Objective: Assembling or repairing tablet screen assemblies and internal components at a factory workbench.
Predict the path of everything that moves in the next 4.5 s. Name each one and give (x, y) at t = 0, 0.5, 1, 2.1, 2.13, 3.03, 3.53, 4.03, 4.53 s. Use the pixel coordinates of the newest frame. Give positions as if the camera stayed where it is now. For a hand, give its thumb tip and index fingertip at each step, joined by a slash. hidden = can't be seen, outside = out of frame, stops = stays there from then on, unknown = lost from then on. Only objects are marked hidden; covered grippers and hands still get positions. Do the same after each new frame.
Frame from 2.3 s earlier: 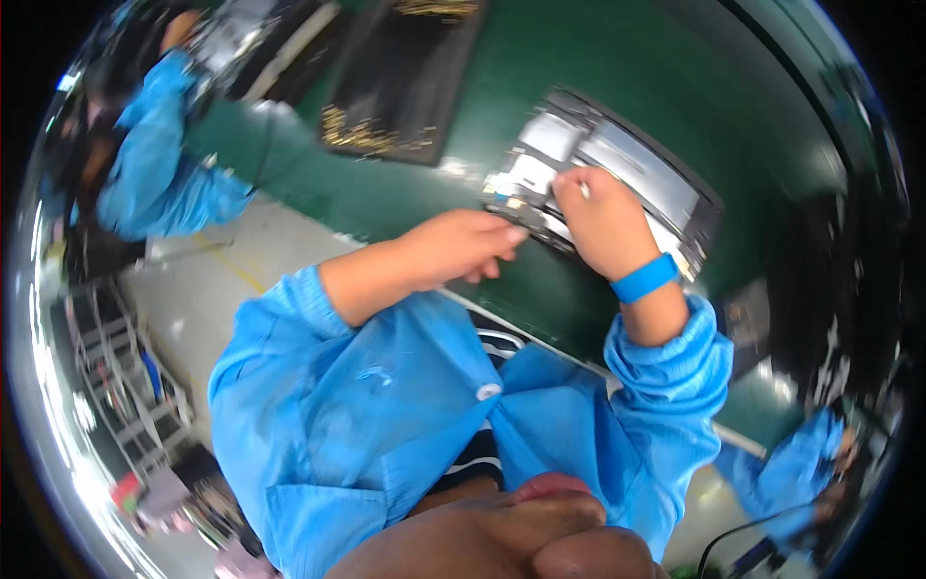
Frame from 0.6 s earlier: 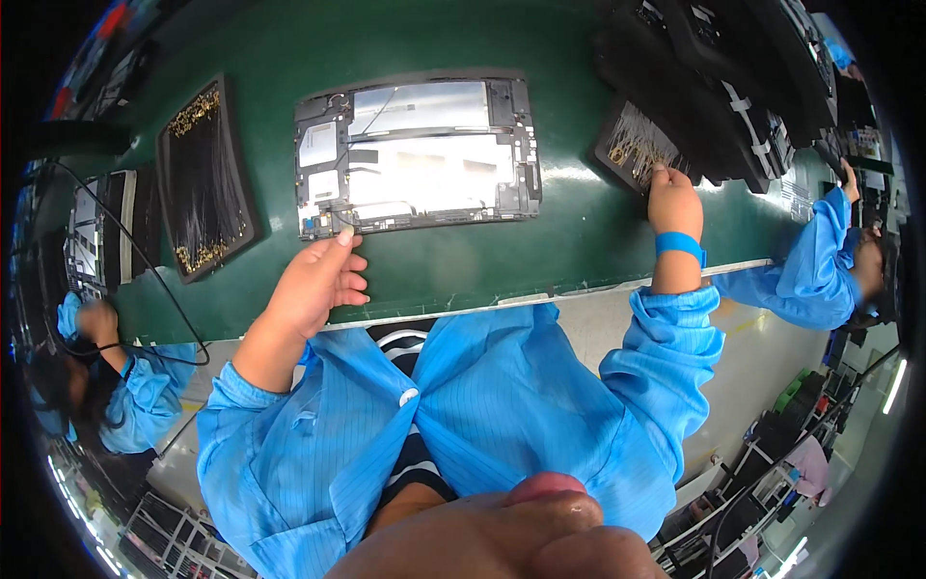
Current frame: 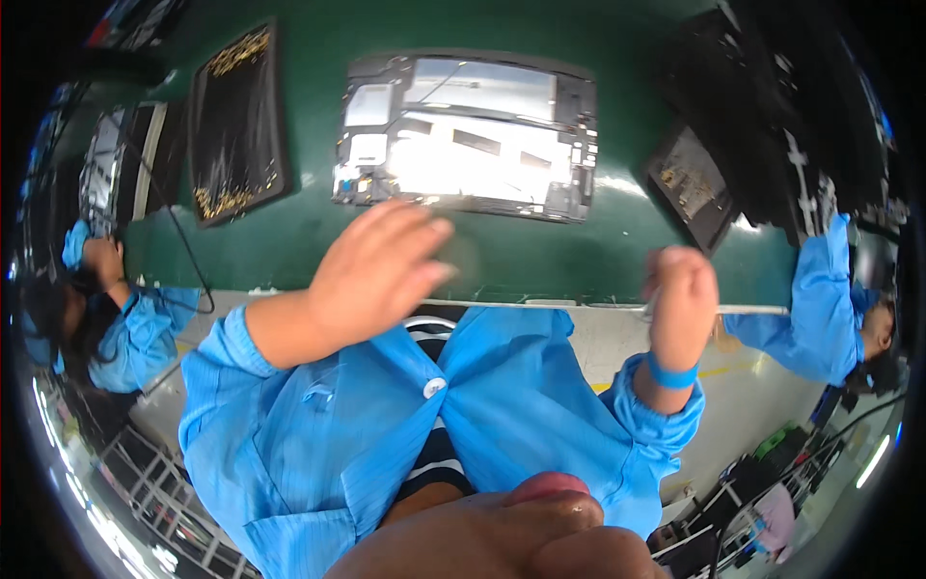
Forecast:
tablet screen assembly: (466, 138) (466, 138) (466, 138) (467, 135) (471, 136) outside outside outside hidden
tablet screen assembly: (109, 166) (109, 166) (109, 166) (109, 166) (109, 166) (109, 166) (119, 163) (74, 232) (271, 63)
white pen-like tool: (651, 307) (576, 258) (556, 212) (565, 198) (581, 202) (562, 42) (514, 120) (519, 130) (401, 229)
thin grey cable with gold tips: (658, 249) (510, 210) (509, 208) hidden hidden hidden hidden hidden hidden
left hand: (438, 274)/(443, 227) (484, 219)/(498, 203) (485, 218)/(497, 201) (443, 165)/(457, 152) (416, 144)/(426, 127) (157, 167)/(172, 160) (119, 192)/(133, 202) (51, 287)/(63, 282) (197, 181)/(233, 160)
right hand: (662, 258)/(653, 257) (587, 201)/(575, 195) (602, 201)/(592, 183) (586, 157)/(581, 146) (602, 160)/(598, 148) outside/(551, 2) (497, 55)/(503, 61) (508, 61)/(511, 65) (398, 144)/(369, 170)

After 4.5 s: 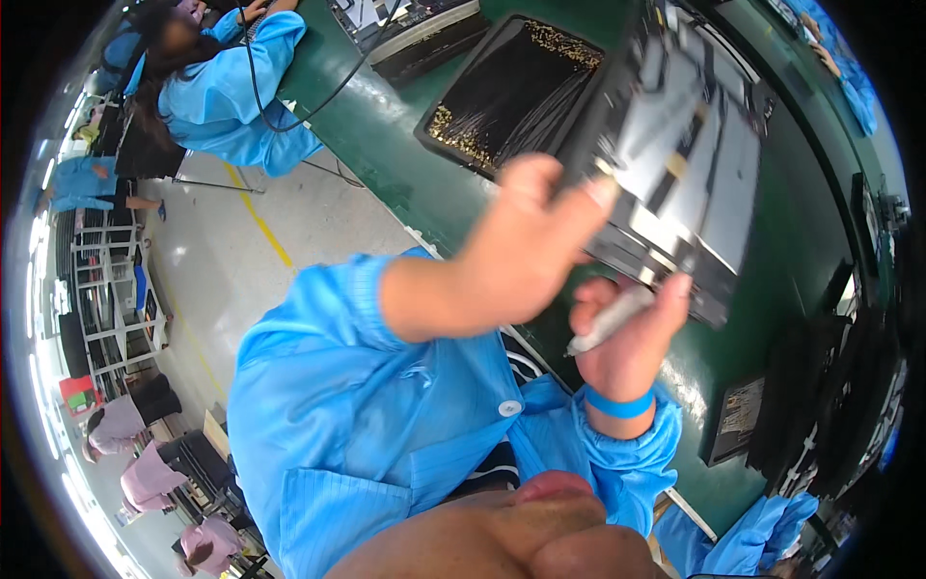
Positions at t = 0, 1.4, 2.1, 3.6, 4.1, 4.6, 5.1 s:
tablet screen assembly: (680, 159) (663, 255) stops
white pen-like tool: (611, 318) hidden (636, 339) (648, 274) (645, 283) hidden hidden
thin black cable with gold tips: hidden (577, 195) (619, 264) (599, 233) (584, 251) (593, 224) (629, 206)
left hand: (569, 157)/(576, 161) (563, 192)/(587, 182) (598, 264)/(616, 259) (575, 209)/(575, 208) (572, 278)/(571, 267) (579, 232)/(570, 241) (578, 223)/(569, 236)
right hand: (665, 274)/(619, 259) (667, 269)/(668, 247) (673, 295)/(659, 285) (691, 257)/(685, 249) (684, 246)/(678, 234) (679, 239)/(669, 236) (738, 415)/(732, 422)

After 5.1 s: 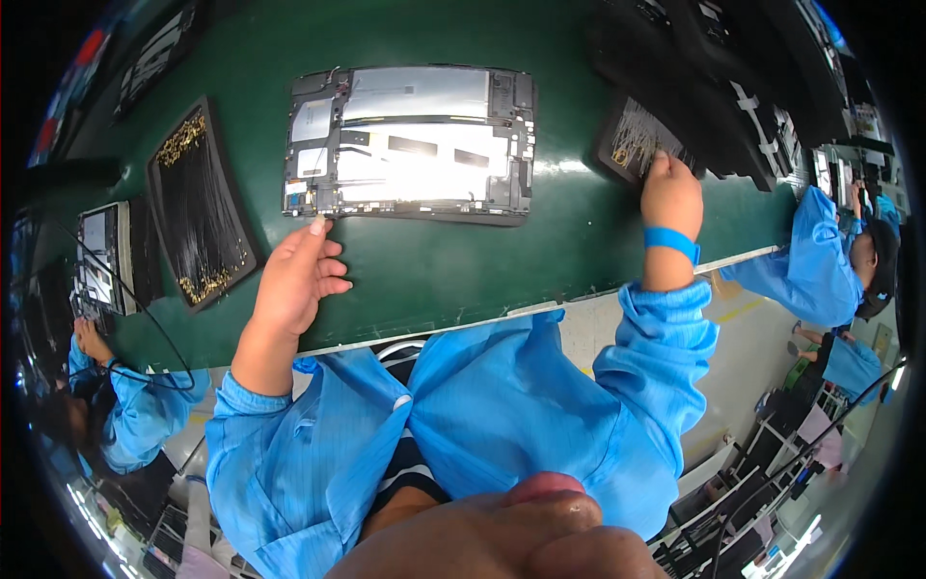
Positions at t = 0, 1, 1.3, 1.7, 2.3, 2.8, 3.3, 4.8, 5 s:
tablet screen assembly: (411, 143) (411, 143) (411, 143) (411, 143) (411, 143) (411, 143) (404, 131) outside hidden
tablet screen assembly on black foam: hidden hidden hidden hidden hidden hidden outside hidden (340, 61)
white pen-like tool: hidden (652, 303) (493, 296) (530, 234) (490, 199) (469, 190) (536, 244) (434, 80) (308, 196)
thin grey cable with gold tips: (660, 151) (662, 239) (453, 301) (453, 206) (457, 206) (446, 200) hidden hidden hidden
left hand: (314, 221)/(331, 228) (396, 279)/(381, 238) (435, 310)/(448, 282) (431, 219)/(440, 202) (429, 225)/(442, 204) (403, 206)/(413, 183) (230, 132)/(235, 138) outside (193, 77)/(218, 59)
right hand: (658, 155)/(664, 163) (665, 250)/(658, 241) (459, 314)/(458, 311) (533, 169)/(519, 161) (527, 172)/(519, 154) (471, 159)/(477, 144) (515, 145)/(484, 168) (387, 160)/(320, 70) (256, 269)/(196, 154)

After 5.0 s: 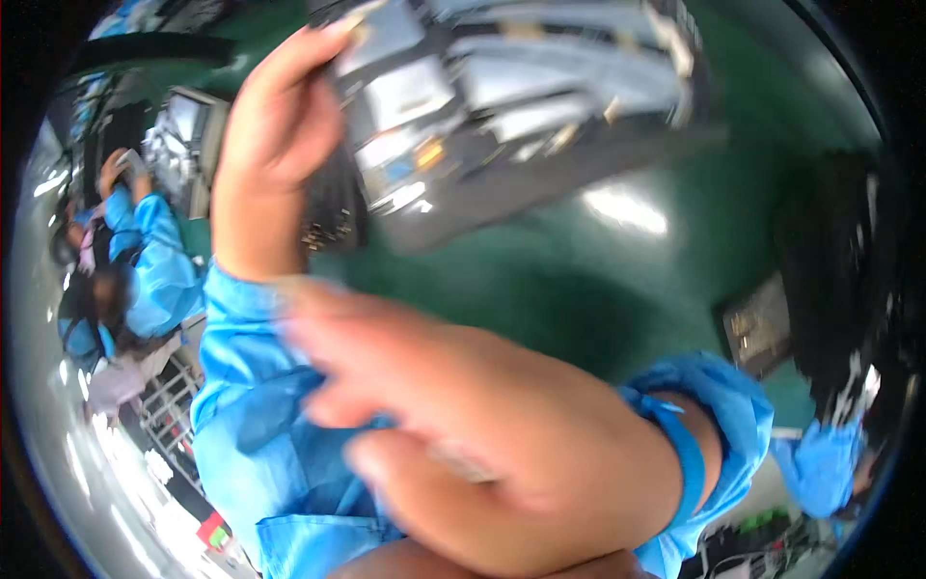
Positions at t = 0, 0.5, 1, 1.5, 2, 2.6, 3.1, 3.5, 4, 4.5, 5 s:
tablet screen assembly on black foam: (521, 101) (539, 213) stops
white pen-like tool: (463, 463) (513, 378) (527, 352) (516, 355) (528, 368) (517, 289) (510, 270) (527, 266) (525, 273) hidden hidden
thin black cable with gold tips: hidden hidden (302, 116) (379, 228) (484, 302) (480, 278) (454, 271) (411, 244) (457, 284) (442, 267) (484, 168)
left hand: (310, 39)/(352, 20) (329, 116)/(318, 111) (293, 120)/(293, 127) (361, 247)/(356, 237) (461, 311)/(467, 302) (459, 284)/(467, 273) (434, 288)/(432, 275) (393, 255)/(403, 248) (451, 324)/(466, 306) (437, 293)/(449, 294) (459, 312)/(466, 308)
right hand: (381, 463)/(308, 344) (537, 478)/(553, 419) (492, 348)/(499, 316) (482, 301)/(485, 274) (515, 306)/(507, 295) (559, 285)/(561, 244) (508, 248)/(516, 232) (556, 220)/(551, 201) (555, 228)/(549, 199) (452, 233)/(468, 218) (722, 363)/(725, 357)

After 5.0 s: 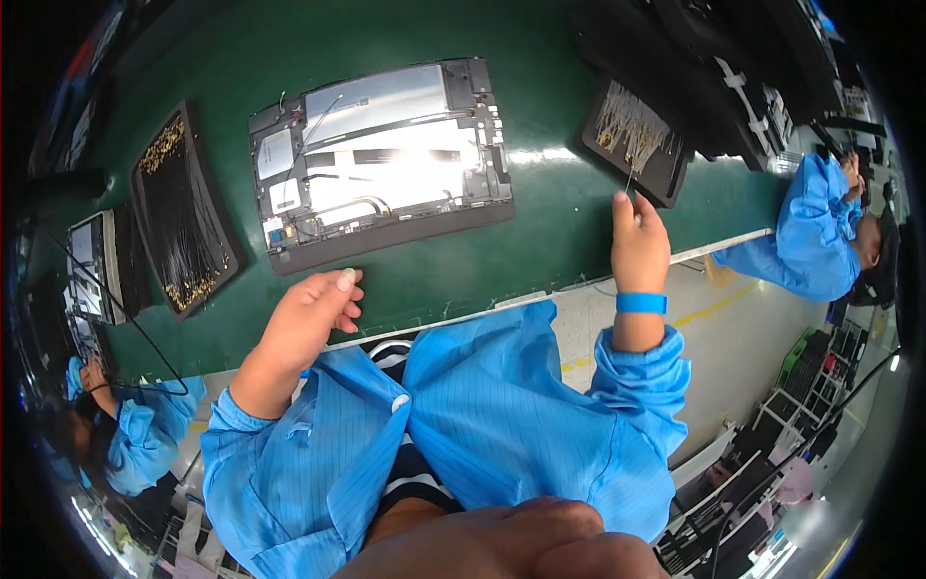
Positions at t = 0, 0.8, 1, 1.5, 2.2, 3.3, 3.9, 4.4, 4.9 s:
tablet screen assembly on black foam: (379, 162) (379, 162) (379, 162) (379, 162) (379, 162) (379, 162) (374, 162) (370, 165) (348, 177)
white pen-like tool: hidden hidden (510, 216) (485, 193) (478, 197) (469, 194) hidden hidden (529, 265)
thin grey cable with gold tips: (631, 181) (458, 267) (435, 212) (440, 207) (439, 208) (428, 203) hidden hidden hidden
left hand: (344, 273)/(358, 278) (434, 290)/(439, 269) (413, 234)/(422, 217) (415, 229)/(423, 214) (416, 229)/(420, 213) (401, 229)/(410, 214) (440, 230)/(435, 191) (442, 229)/(444, 196) (317, 208)/(271, 179)
right hand: (627, 198)/(632, 198) (480, 273)/(474, 262) (524, 154)/(511, 144) (535, 165)/(529, 144) (524, 166)/(516, 149) (428, 184)/(432, 172) (516, 172)/(525, 157) (514, 172)/(518, 160) (482, 195)/(483, 209)

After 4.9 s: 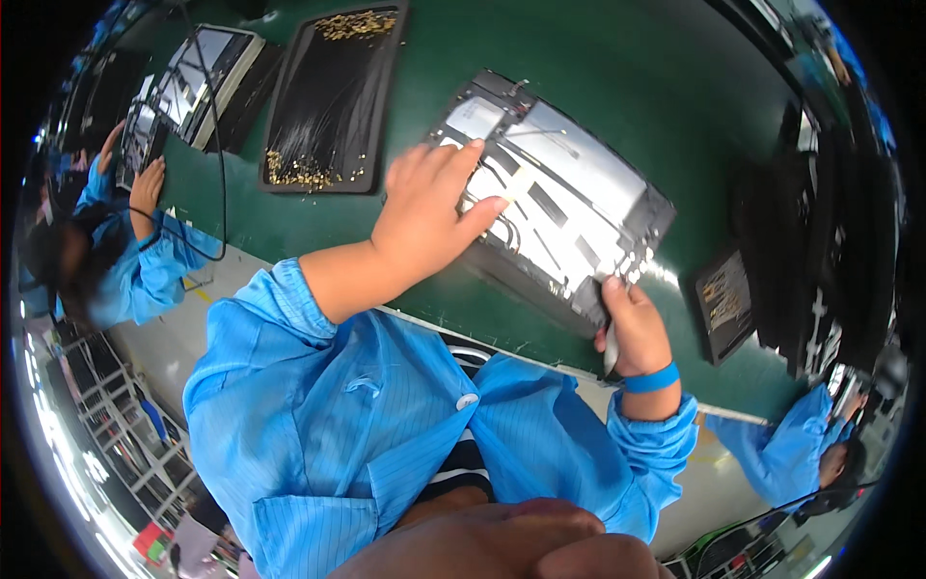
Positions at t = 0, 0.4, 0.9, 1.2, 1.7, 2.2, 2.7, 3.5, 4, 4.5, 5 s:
tablet screen assembly on black foam: (550, 200) (523, 23) outside stops
tablet screen assembly on white foam: (203, 83) (203, 83) (203, 83) (203, 83) (206, 81) (202, 78) (181, 59) (441, 75) (597, 183) (585, 159) (581, 159)
white pen-like tool: (611, 350) (670, 222) (587, 184) (591, 182) (589, 184) (582, 184) (580, 190) (492, 281) (562, 288) (611, 293) (646, 297)
left hand: (488, 195)/(462, 139) (402, 132)/(359, 87) (195, 134)/(213, 144) (211, 129)/(226, 144) (200, 105)/(209, 120) (244, 94)/(207, 97) (189, 106)/(164, 103) (437, 239)/(432, 181) (174, 186)/(170, 184) (174, 217)/(159, 213) (357, 96)/(342, 75)
right hand: (615, 277)/(599, 284) (689, 119)/(663, 123) (588, 113)/(592, 112) (601, 118)/(602, 115) (601, 123)/(605, 118) (597, 123)/(602, 119) (595, 126)/(601, 120) (539, 132)/(482, 117) (682, 270)/(644, 236) (677, 228)/(654, 209) (683, 244)/(698, 232)

